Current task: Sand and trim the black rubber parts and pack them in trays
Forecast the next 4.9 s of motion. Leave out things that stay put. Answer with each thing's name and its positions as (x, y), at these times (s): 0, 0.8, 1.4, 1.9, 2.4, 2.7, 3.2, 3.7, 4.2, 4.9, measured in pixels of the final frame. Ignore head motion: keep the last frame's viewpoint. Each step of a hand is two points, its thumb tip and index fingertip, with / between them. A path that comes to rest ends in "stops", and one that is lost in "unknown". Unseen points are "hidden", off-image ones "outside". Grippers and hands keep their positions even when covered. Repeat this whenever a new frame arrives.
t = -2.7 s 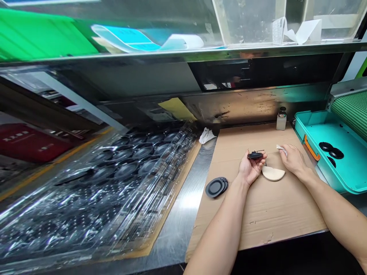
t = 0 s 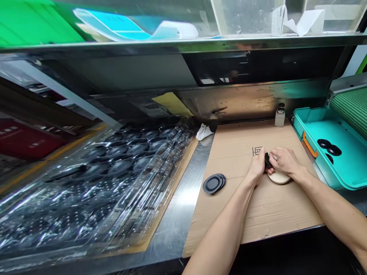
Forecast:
black rubber disc: (267, 160) (260, 154) (266, 158) (268, 159) (266, 157) (267, 159) (268, 160) (270, 161) (257, 154) (253, 150)
white cloth: (272, 154) (274, 151) (270, 151) (271, 153) (275, 150) (274, 154) (274, 153) (275, 154) (281, 150) (294, 152)
left hand: (265, 145)/(275, 158) (254, 147)/(269, 153) (260, 145)/(272, 156) (264, 144)/(275, 160) (260, 146)/(272, 156) (262, 144)/(273, 159) (264, 145)/(274, 158) (266, 145)/(274, 161) (252, 149)/(267, 152) (244, 146)/(259, 147)
right hand: (270, 154)/(271, 158) (276, 152)/(276, 157) (269, 151)/(268, 153) (270, 153)/(269, 156) (272, 152)/(273, 157) (272, 155)/(271, 158) (272, 154)/(271, 159) (270, 153)/(270, 158) (276, 152)/(276, 155) (273, 188)/(275, 174)

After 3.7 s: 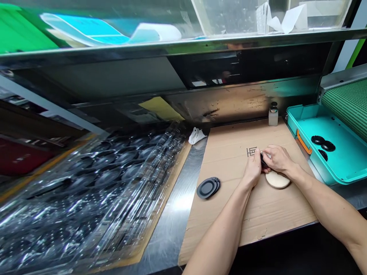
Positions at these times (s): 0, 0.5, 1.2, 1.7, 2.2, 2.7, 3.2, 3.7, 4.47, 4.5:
black rubber disc: (264, 160) (251, 154) (247, 151) (253, 151) (256, 153) (255, 154) (255, 154) (246, 150) stops
white cloth: (266, 154) (272, 150) (287, 149) stops
beige half-round sanding sponge: (277, 180) (277, 180) (271, 176) (255, 152) (263, 148) (258, 159) (269, 145) (262, 157) stops
left hand: (259, 145)/(269, 161) (246, 150)/(261, 151) (238, 147)/(252, 147) (246, 146)/(259, 147) (249, 147)/(259, 146) (249, 148)/(259, 148) (247, 147)/(257, 146) (239, 146)/(248, 141) (239, 144)/(252, 140) (240, 145)/(252, 140)
right hand: (264, 153)/(265, 158) (270, 151)/(271, 154) (269, 188)/(271, 174) (257, 157)/(254, 153) (259, 156)/(259, 154) (260, 162)/(259, 163) (265, 150)/(267, 150) (260, 162)/(261, 157) stops

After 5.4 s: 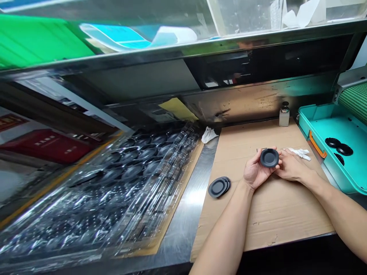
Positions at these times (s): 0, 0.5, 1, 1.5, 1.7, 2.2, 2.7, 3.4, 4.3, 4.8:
black rubber disc: (269, 158) (262, 155) (258, 153) (269, 154) (265, 152) (266, 149) (270, 156) (275, 162) (273, 167) (272, 164)
white cloth: (300, 154) (300, 154) (284, 152) (273, 152) (282, 151) (285, 154) stops
beige half-round sanding sponge: (269, 158) (266, 155) (288, 178) stops
left hand: (261, 149)/(275, 149) (256, 147)/(267, 144) (250, 147)/(261, 144) (264, 148)/(272, 147) (257, 146)/(266, 145) (270, 151)/(261, 144) (279, 160)/(261, 140) (265, 156)/(266, 154) (284, 172)/(276, 165) (268, 160)/(273, 154)
right hand: (275, 168)/(273, 163) (269, 164)/(263, 160) (281, 153)/(281, 152) (275, 155)/(273, 155) (285, 150)/(284, 151) (287, 147)/(290, 154) stops

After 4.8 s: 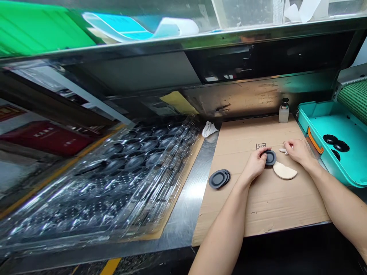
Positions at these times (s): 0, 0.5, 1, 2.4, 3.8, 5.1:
black rubber disc: (270, 158) (270, 155) (273, 157) (236, 142) stops
stack of black rubber discs: (219, 179) (219, 179) (219, 179) (221, 175) (214, 184) (214, 185)
left hand: (266, 154)/(271, 148) (264, 163)/(264, 154) (276, 164)/(282, 150) (232, 177)/(228, 155) (199, 182)/(219, 175) (215, 181)/(216, 172)

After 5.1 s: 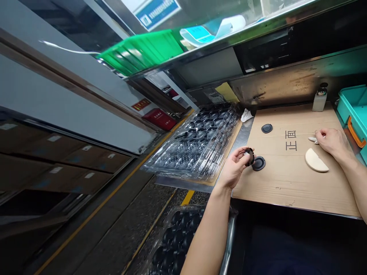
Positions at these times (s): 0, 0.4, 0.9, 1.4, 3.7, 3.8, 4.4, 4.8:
white cloth: (313, 139) (314, 140) (313, 140) (314, 139) hidden hidden (331, 141) (331, 141)
beige half-round sanding sponge: (315, 160) (315, 160) (315, 160) (315, 160) (315, 160) (315, 160) (306, 132) (294, 136)
stack of black rubber discs: (249, 157) (251, 163) (252, 160) (246, 163) hidden hidden (254, 164) (254, 164)
black rubber disc: hidden hidden hidden hidden outside (362, 104) (289, 134) (290, 134)
left hand: (250, 154)/(251, 148) (243, 152)/(257, 157) (263, 163)/(259, 151) (235, 150)/(253, 154) outside outside/(352, 104) (292, 131)/(291, 129) (289, 129)/(296, 125)
right hand: (318, 133)/(318, 137) (317, 132)/(319, 136) (318, 132)/(318, 138) (318, 132)/(319, 136) (318, 136)/(316, 139) (316, 135)/(316, 136) (304, 136)/(307, 127) (293, 141)/(294, 132)

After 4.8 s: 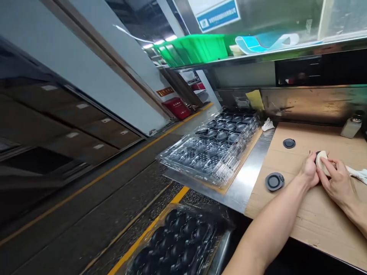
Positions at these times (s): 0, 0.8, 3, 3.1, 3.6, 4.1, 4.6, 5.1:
beige half-round sanding sponge: (322, 161) (326, 157) (328, 158) (343, 152) (330, 166) (330, 162) (329, 160) (328, 158)
black rubber disc: (317, 157) (318, 157) hidden (326, 163) (322, 163) (323, 161) (325, 166) (323, 164)
right hand: (321, 167)/(323, 156) (322, 165)/(320, 157) (326, 160)/(330, 153) (341, 154)/(346, 147) (331, 166)/(327, 159) (331, 164)/(330, 158) (332, 159)/(333, 152) (333, 158)/(335, 151)

